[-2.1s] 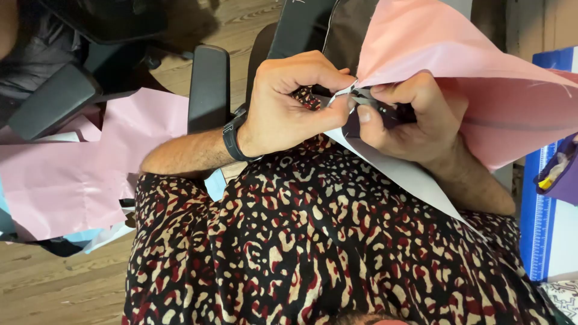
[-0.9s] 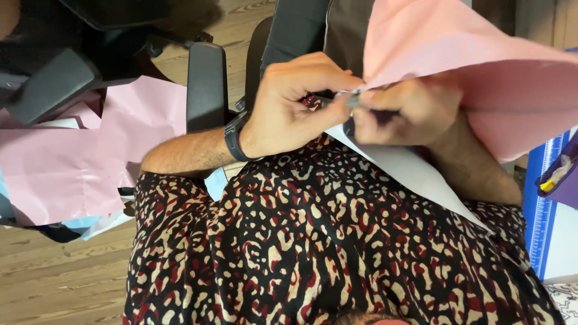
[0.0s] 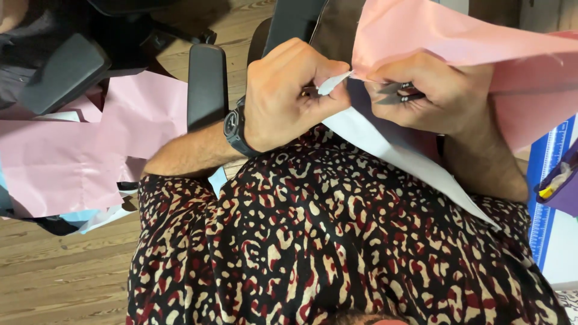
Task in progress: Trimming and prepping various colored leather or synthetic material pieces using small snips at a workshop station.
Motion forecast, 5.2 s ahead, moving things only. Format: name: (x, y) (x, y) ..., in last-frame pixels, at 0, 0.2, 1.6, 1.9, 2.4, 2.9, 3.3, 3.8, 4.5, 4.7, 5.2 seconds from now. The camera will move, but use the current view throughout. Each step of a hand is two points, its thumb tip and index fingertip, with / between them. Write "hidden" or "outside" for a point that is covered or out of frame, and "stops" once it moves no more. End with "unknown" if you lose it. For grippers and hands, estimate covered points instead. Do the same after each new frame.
pink, white and black sewn material piece: (433, 41) (436, 66) (420, 85) (419, 86) (397, 65) (300, 23) (325, 64) (363, 69) outside outside (371, 8)
black thread snips: (402, 93) (387, 115) (417, 16) (429, 15) (381, 123) outside outside (470, 54) outside outside outside
left hand: (343, 79)/(331, 73) (345, 86)/(336, 78) (350, 77)/(344, 73) (354, 85)/(346, 76) outside outside outside outside (428, 50)/(448, 28) (428, 55)/(436, 38) (439, 69)/(456, 50)
right hand: (374, 79)/(384, 78) (369, 85)/(375, 56) (368, 41)/(364, 39) (380, 40)/(380, 36) (511, 94)/(549, 57) outside outside (446, 22)/outside outside outside outside/(564, 35)

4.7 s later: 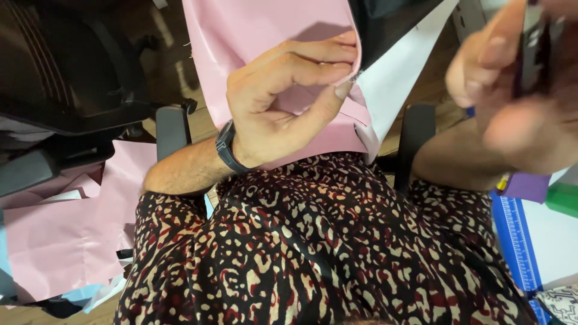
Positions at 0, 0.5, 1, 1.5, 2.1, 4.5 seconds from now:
pink, white and black sewn material piece: (289, 32) (292, 54) (290, 46) (286, 50) (286, 48) (286, 98)
black thread snips: (533, 50) (478, 65) (464, 97) (457, 99) (441, 76) outside
left hand: (342, 83)/(341, 71) (354, 93)/(360, 78) (354, 85)/(363, 67) (357, 87)/(362, 72) (356, 75)/(359, 62) outside
right hand: (515, 71)/(529, 38) (463, 59)/(426, 60) (519, 94)/(461, 68) (488, 98)/(447, 71) (496, 22)/(469, 34) outside

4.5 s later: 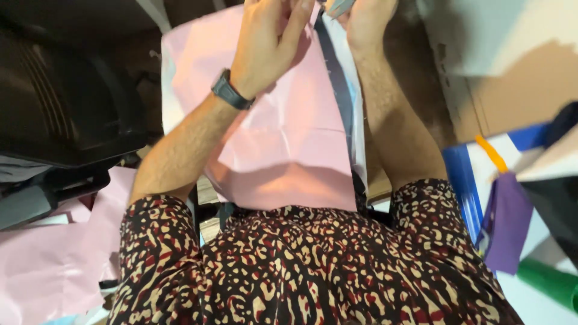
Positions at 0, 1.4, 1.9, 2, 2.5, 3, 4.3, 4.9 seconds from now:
pink, white and black sewn material piece: (275, 108) (246, 66) (245, 64) (246, 62) (247, 64) (249, 73) (247, 72) (252, 78)
black thread snips: (341, 5) (360, 25) (366, 17) (364, 13) (339, 8) (345, 2) (326, 10) (372, 29)
left hand: outside/(299, 14) (303, 34)/(299, 33) (306, 30)/(301, 28) (308, 29)/(302, 27) (311, 31)/(306, 27) (311, 34)/(305, 30) (310, 36)/(305, 31) (312, 29)/(305, 25)
right hand: outside/(348, 5) outside/(358, 22) outside/(365, 12) outside/(361, 9) outside outside/(343, 11) outside/(334, 31) outside/(370, 3)

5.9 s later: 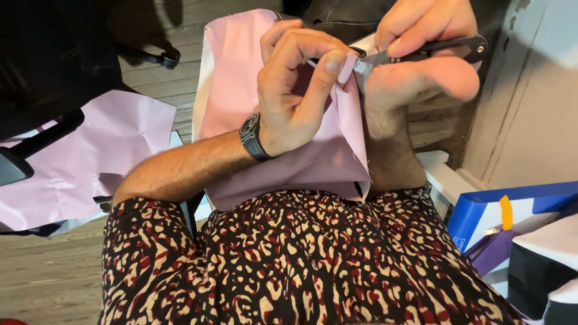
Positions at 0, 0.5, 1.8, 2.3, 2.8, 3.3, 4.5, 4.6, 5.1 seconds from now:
black thread snips: (423, 51) (423, 61) (430, 30) (405, 55) (391, 83) (393, 89) (420, 49) (415, 42) (402, 73)
left hand: (336, 58)/(339, 56) (336, 55)/(338, 53) (322, 47)/(323, 46) (323, 48)/(326, 51) (325, 55)/(329, 56) (331, 55)/(332, 56) (328, 59)/(329, 55) (326, 57)/(328, 53) (323, 57)/(322, 54)
right hand: (473, 98)/(408, 40) (462, 115)/(409, 43) (500, 50)/outside (392, 56)/(397, 43) (363, 80)/(380, 59) (361, 79)/(378, 64) (407, 41)/(423, 23) (404, 49)/(407, 25) (385, 91)/(394, 58)

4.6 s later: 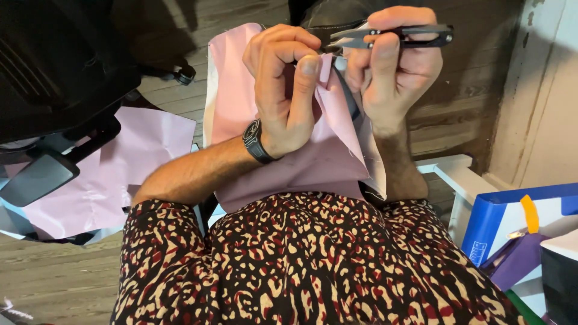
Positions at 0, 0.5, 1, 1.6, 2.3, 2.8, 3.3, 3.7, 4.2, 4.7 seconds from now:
pink, white and black sewn material piece: (255, 108) (252, 108) (249, 109) (248, 109) (252, 107) (246, 107) (241, 108) (237, 110) (239, 109) (251, 97)
black thread snips: (396, 37) (389, 69) (377, 78) (373, 81) (431, 55) (384, 61) (369, 74) (359, 73) (388, 43) (391, 38)
left hand: (311, 58)/(313, 55) (308, 59)/(308, 56) (311, 65)/(309, 68) (302, 66)/(303, 67) (328, 72)/(323, 65) (292, 70)/(293, 62) (285, 76)/(285, 72) (279, 84)/(278, 77) (284, 81)/(289, 71) (299, 65)/(303, 58)
right hand: (384, 45)/(388, 22) (373, 87)/(381, 55) (358, 95)/(369, 66) (352, 98)/(367, 65) (426, 82)/(413, 46) (366, 84)/(371, 48) (349, 92)/(359, 61) (339, 94)/(352, 58) (377, 68)/(384, 32) (388, 61)/(379, 26)

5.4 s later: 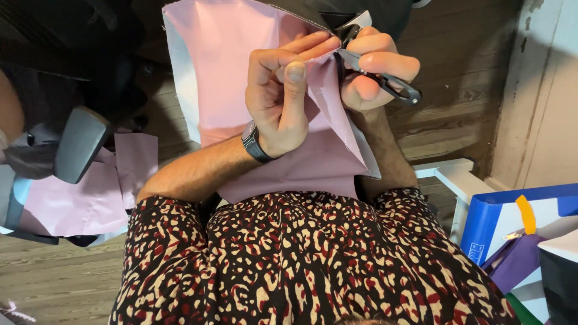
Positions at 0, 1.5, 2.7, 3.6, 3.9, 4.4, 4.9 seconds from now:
pink, white and black sewn material piece: (246, 97) (305, 102) (296, 107) stops
black thread snips: (379, 76) (376, 68) (385, 55) (387, 54) (376, 60) (401, 45) (388, 42)
left hand: (296, 68)/(299, 59) (297, 16)/(293, 11) (287, 21)/(284, 21) (268, 15)/(273, 21) (273, 20)/(275, 24) (257, 14)/(262, 8) (260, 15)/(268, 17)
right hand: (367, 98)/(373, 58) (356, 86)/(367, 48) (374, 81)/(380, 35) (371, 80)/(383, 39) (357, 83)/(373, 41) (387, 75)/(395, 27) (373, 69)/(381, 22)

